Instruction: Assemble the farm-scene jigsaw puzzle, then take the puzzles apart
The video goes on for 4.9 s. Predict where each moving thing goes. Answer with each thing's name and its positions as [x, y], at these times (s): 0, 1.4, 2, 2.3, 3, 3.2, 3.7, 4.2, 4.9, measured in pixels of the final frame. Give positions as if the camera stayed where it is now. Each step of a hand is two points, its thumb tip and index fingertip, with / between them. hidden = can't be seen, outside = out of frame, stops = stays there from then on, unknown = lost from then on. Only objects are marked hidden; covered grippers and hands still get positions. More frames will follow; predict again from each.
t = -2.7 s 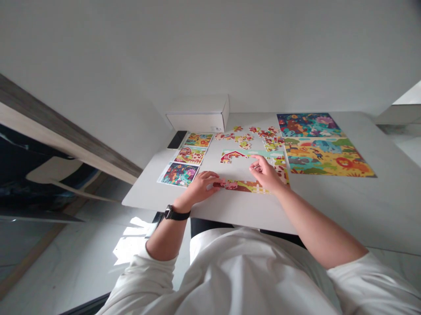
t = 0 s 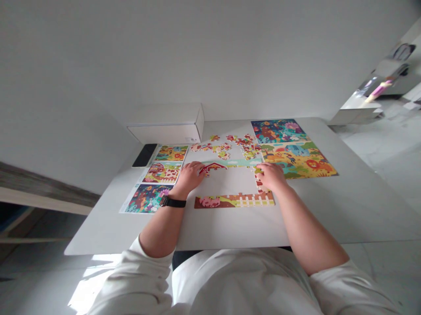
yellow-green puzzle piece with pale patch: hidden hidden hidden hidden hidden hidden hidden [217, 149] [222, 172]
left hand: [204, 171]/[206, 167] [202, 169]/[208, 167] [202, 168]/[207, 165] [201, 167]/[206, 163] [199, 167]/[203, 163] [199, 165]/[203, 163] [196, 164]/[200, 157] [194, 161]/[197, 154] [214, 169]/[213, 172]
right hand: [259, 173]/[254, 169] [247, 173]/[241, 172] [250, 169]/[244, 169] [250, 169]/[244, 169] [270, 154]/[265, 150] [261, 156]/[257, 154] [220, 152]/[220, 146] [219, 150]/[216, 146] [222, 169]/[224, 164]

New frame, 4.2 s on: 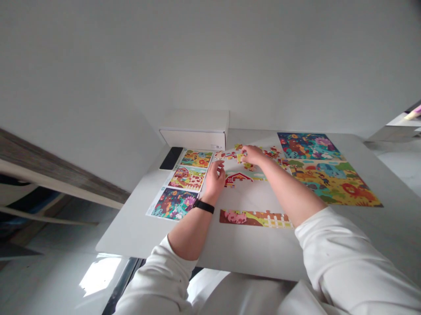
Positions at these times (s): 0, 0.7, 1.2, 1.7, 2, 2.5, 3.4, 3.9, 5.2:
yellow-green puzzle piece with pale patch: [241, 158] [252, 187] [244, 185] [242, 190] [240, 194] [229, 197] [227, 204] stops
left hand: [221, 170]/[224, 163] [245, 184]/[242, 185] [241, 190]/[235, 189] [243, 189]/[237, 187] [240, 194]/[235, 191] [226, 197]/[225, 193] [226, 202]/[223, 198] [223, 206]/[223, 199] [226, 170]/[226, 165]
right hand: [243, 160]/[241, 155] [253, 184]/[253, 177] [250, 185]/[249, 186] [249, 188]/[250, 190] [246, 193]/[247, 194] [246, 195]/[242, 194] [239, 208]/[233, 209] [238, 213]/[229, 212] [286, 183]/[281, 182]

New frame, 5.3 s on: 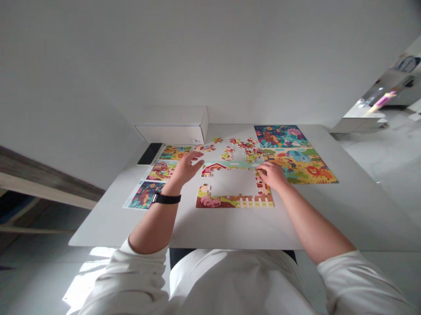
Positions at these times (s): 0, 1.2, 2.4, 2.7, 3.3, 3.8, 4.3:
left hand: [202, 161]/[202, 157] [203, 169]/[207, 166] stops
right hand: [259, 170]/[255, 170] [260, 171]/[255, 170] [254, 154]/[248, 150] [248, 153]/[242, 149] [262, 150]/[256, 147] [263, 156]/[255, 148] [265, 156]/[258, 149]

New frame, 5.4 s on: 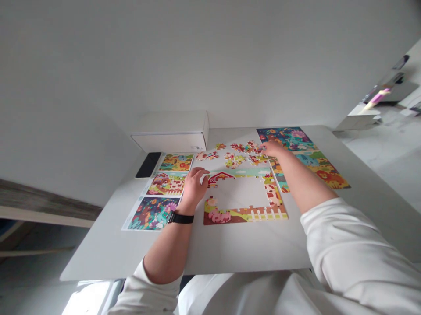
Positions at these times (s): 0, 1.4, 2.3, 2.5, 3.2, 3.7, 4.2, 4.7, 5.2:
red patterned puzzle piece: [262, 149] [223, 186] [212, 193] [212, 195] stops
left hand: [206, 176]/[210, 174] [220, 180]/[218, 181] [206, 188]/[207, 187] [207, 191]/[208, 189] [206, 188]/[206, 185] [210, 189]/[213, 186] stops
right hand: [260, 153]/[258, 148] [224, 184]/[229, 181] [225, 186]/[223, 183] [225, 186]/[222, 183] [220, 201]/[211, 200] [220, 202]/[212, 201] [222, 202]/[214, 201] stops

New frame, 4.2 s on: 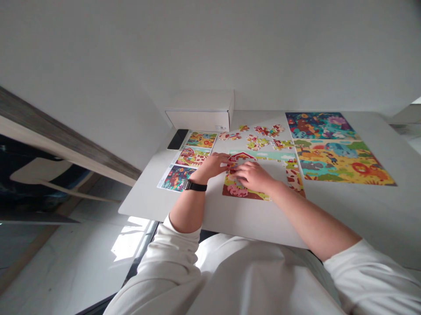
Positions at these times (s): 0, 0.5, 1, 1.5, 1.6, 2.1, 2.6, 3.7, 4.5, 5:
left hand: [229, 167]/[233, 164] [229, 168]/[233, 165] [230, 168]/[235, 163] [229, 170]/[233, 166] [230, 170]/[234, 165] [235, 174]/[238, 157] [235, 180]/[237, 154] [228, 162]/[231, 156] [226, 160]/[232, 155] [228, 158]/[231, 154]
right hand: [239, 179]/[232, 177] [240, 180]/[232, 178] [241, 182]/[232, 175] [239, 181]/[233, 174] [239, 181]/[233, 174] [255, 174]/[249, 159] [289, 186]/[283, 164] [287, 177]/[283, 163] [287, 177]/[283, 163] [288, 172]/[284, 161]

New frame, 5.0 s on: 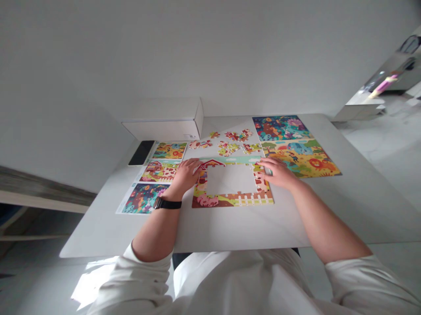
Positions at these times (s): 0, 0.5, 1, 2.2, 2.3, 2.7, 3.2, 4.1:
lime-green puzzle piece: hidden hidden hidden hidden hidden hidden [223, 150] [246, 167]
left hand: [200, 168]/[204, 163] [207, 190]/[208, 164] [210, 182]/[211, 164] [212, 175]/[213, 176] [212, 175]/[213, 176] [212, 175]/[213, 176] [211, 175]/[213, 176] [229, 164]/[230, 161]
right hand: [259, 174]/[255, 164] [257, 179]/[253, 166] [258, 178]/[255, 166] [229, 155]/[229, 152] [227, 155]/[227, 152] [226, 155]/[226, 148] [227, 154]/[225, 149] [250, 166]/[252, 163]

